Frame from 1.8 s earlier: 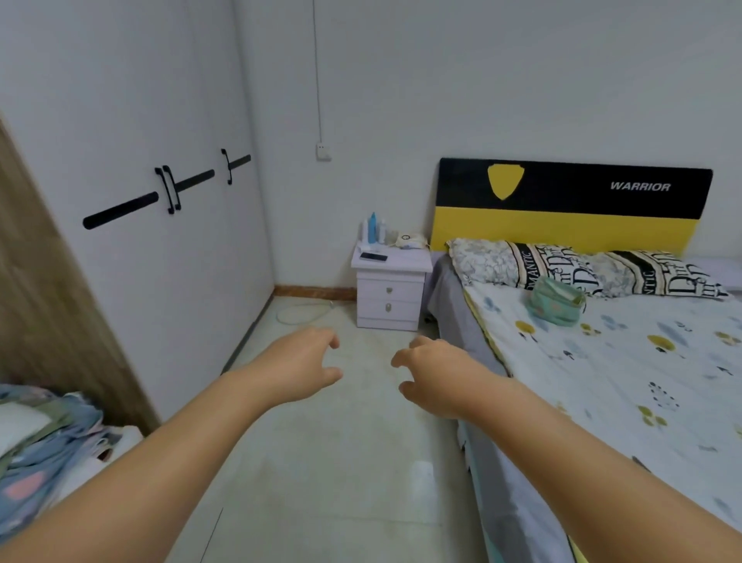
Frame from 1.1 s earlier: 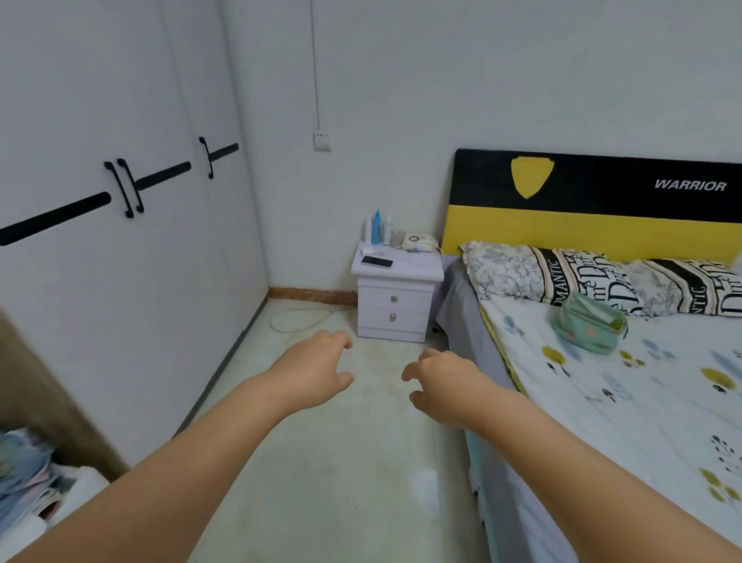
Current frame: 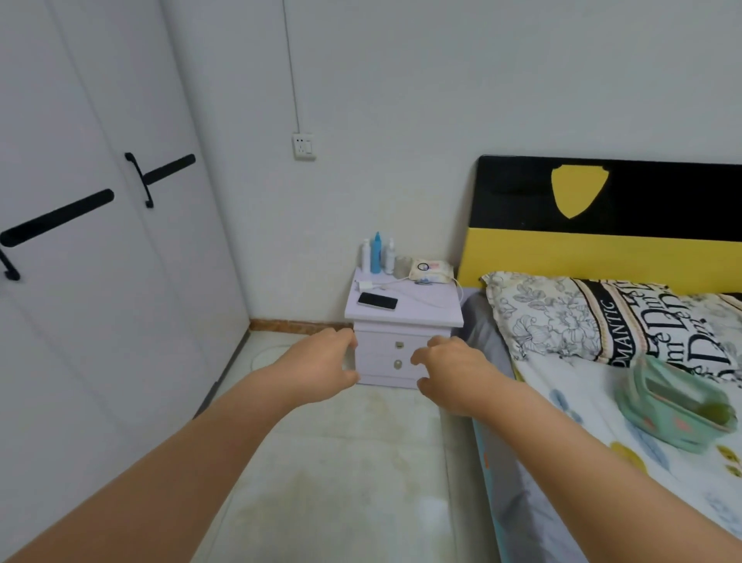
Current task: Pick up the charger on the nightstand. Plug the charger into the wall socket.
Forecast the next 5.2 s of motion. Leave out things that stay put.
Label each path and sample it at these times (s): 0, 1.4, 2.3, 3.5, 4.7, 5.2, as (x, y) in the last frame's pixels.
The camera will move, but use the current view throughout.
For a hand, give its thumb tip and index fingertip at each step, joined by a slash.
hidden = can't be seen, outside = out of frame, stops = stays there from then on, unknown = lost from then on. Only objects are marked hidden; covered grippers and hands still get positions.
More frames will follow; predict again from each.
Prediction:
white charger plug: (365, 286) (365, 286) (365, 286) (362, 286) (350, 203) (324, 177)
white charging cable: (408, 294) (408, 294) (408, 294) (408, 294) (379, 229) (347, 207)
left hand: (360, 369)/(356, 339) (371, 238)/(368, 232) (356, 219)/(356, 215) (349, 282)/(347, 279) (333, 208)/(332, 209) (304, 184)/(305, 187)
right hand: (424, 374)/(414, 360) (404, 244)/(400, 246) (378, 225)/(376, 227) (366, 287)/(364, 281) (349, 203)/(353, 199) (318, 177)/(326, 176)

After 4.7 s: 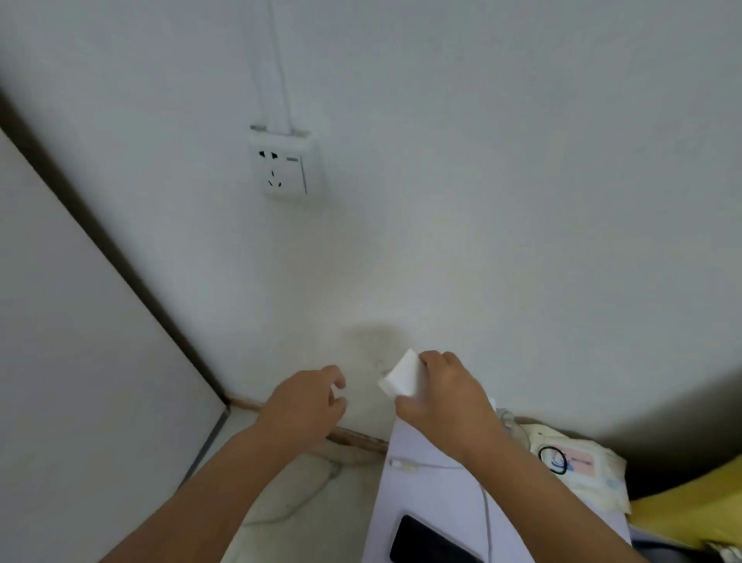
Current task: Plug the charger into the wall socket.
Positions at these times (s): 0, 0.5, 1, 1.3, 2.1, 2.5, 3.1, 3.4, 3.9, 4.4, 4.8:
white charger plug: (402, 376) (319, 302) (232, 226) (237, 181) (252, 171) (258, 169) (263, 171) (260, 163) (255, 162) (256, 168) (256, 168)
white charging cable: (486, 511) (356, 456) (189, 349) (180, 299) (221, 288) (238, 287) (263, 298) (261, 303) (242, 328) stops
left hand: (346, 388)/(345, 378) (254, 330)/(260, 334) (201, 255)/(207, 257) (232, 214)/(239, 204) (242, 183)/(253, 190) (246, 176)/(258, 186) (251, 173)/(248, 188) (253, 169)/(224, 179) (231, 172)/(237, 193) (191, 275)/(200, 287) (218, 365)/(221, 371)
right hand: (396, 392)/(414, 357) (301, 313)/(335, 294) (227, 228)/(236, 255) (238, 184)/(222, 208) (241, 159)/(233, 194) (248, 156)/(240, 191) (252, 159)/(249, 192) (254, 151)/(247, 180) (257, 147)/(236, 187) (270, 297)/(270, 297) (306, 375)/(311, 371)

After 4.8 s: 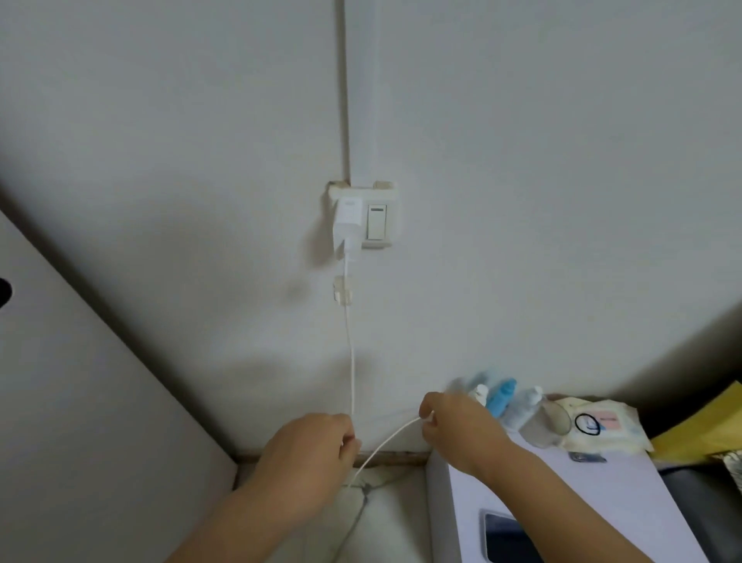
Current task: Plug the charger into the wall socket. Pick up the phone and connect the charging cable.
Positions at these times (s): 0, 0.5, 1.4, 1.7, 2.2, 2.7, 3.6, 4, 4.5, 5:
black smartphone: (509, 540) (509, 540) (509, 540) (509, 540) (509, 540) (521, 543) (552, 453) (550, 443) (547, 439) (543, 439)
white charging cable: (352, 389) (352, 389) (352, 389) (450, 413) (463, 425) (487, 447) (529, 447) (529, 446) (528, 448) (529, 459)
left hand: (360, 426)/(354, 431) (472, 444)/(462, 450) (435, 420)/(427, 406) (441, 407)/(430, 407) (437, 444)/(439, 457) (457, 465)/(464, 481) (513, 453)/(527, 464) (514, 453)/(527, 462) (509, 454)/(522, 464) (511, 469)/(525, 479)
right hand: (427, 412)/(419, 407) (547, 451)/(534, 446) (503, 477)/(493, 463) (496, 489)/(488, 469) (517, 558)/(508, 500) (530, 546)/(534, 525) (555, 446)/(550, 439) (551, 438)/(551, 427) (547, 436)/(544, 421) (542, 435)/(543, 420)

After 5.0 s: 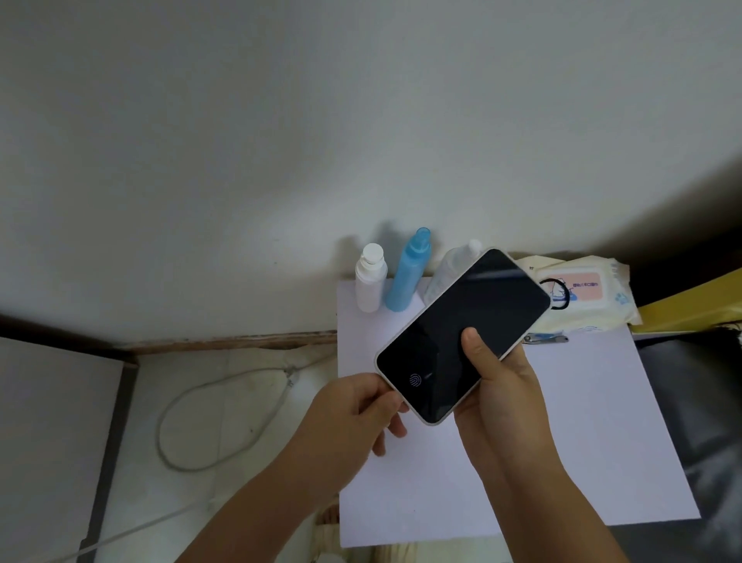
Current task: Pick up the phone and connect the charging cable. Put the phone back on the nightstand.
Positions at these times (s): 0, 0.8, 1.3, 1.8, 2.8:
black smartphone: (463, 335) (449, 359) (447, 358) (439, 374) (429, 389)
white charging cable: (400, 402) (160, 538) (165, 528) (369, 463) (365, 468)
left hand: (393, 393)/(411, 415) (386, 418)/(402, 419) (382, 421)/(399, 412) (386, 423)/(407, 368) (379, 433)/(416, 388)
right hand: (462, 330)/(467, 303) (475, 353)/(456, 338) (470, 359)/(454, 348) (462, 381)/(441, 359) (456, 398)/(425, 374)

